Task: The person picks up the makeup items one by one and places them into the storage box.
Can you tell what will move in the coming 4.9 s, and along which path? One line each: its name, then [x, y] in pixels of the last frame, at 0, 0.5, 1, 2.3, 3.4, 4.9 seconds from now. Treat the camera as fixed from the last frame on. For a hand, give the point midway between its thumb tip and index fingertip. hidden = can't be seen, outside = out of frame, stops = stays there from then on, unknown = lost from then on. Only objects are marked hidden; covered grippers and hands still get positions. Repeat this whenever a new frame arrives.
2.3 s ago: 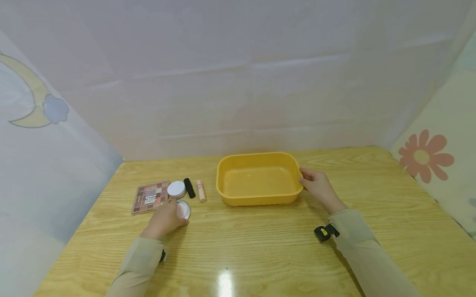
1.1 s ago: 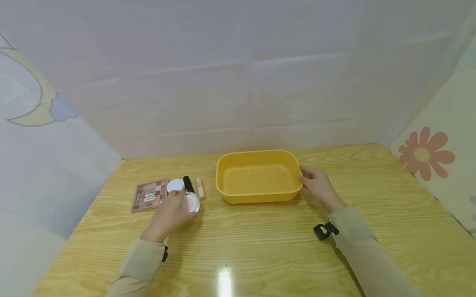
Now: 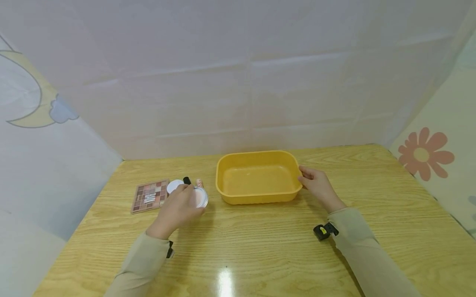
round pink powder compact with white rim: [198, 198] [201, 197] [205, 193] [211, 188] [226, 181] [248, 173]
left hand: [202, 198] [205, 196] [209, 193] [215, 188] [232, 181] [256, 178]

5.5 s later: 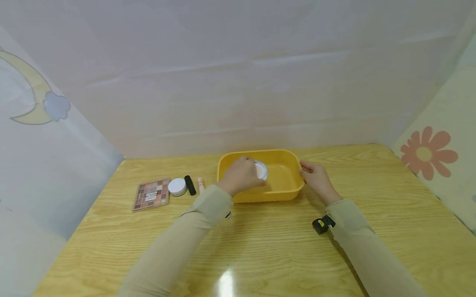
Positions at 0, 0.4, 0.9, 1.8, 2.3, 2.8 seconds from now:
round pink powder compact with white rim: [259, 172] [263, 173] [266, 172] [275, 172] [279, 172] [279, 173]
left hand: [266, 179] [270, 178] [273, 177] [283, 179] [287, 179] [288, 181]

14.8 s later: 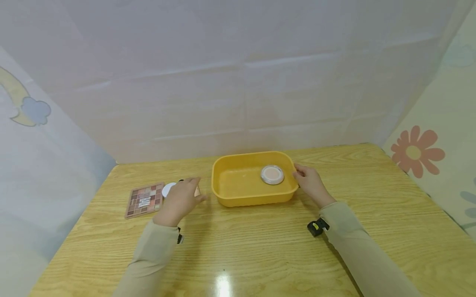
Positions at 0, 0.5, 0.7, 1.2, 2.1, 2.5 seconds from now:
left hand: [207, 188] [203, 189] [201, 190] [197, 191] [187, 192] [182, 192]

